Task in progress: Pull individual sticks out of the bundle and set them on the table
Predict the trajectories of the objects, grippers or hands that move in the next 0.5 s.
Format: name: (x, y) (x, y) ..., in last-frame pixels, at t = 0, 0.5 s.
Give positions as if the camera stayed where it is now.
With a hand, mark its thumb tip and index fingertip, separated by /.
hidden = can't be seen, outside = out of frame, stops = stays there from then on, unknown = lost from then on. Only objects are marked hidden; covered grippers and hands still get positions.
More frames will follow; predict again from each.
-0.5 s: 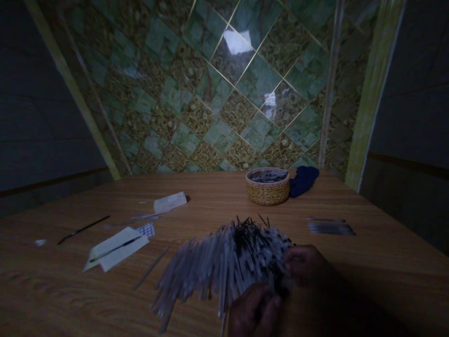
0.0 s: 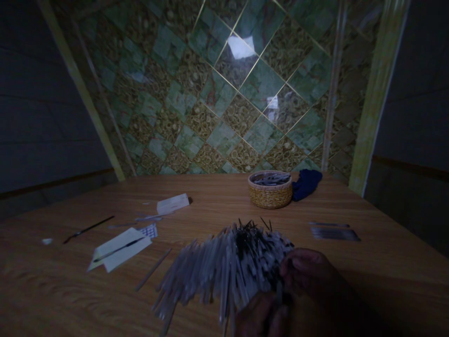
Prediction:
right hand: (289, 263)/(284, 272) (282, 279)/(273, 281)

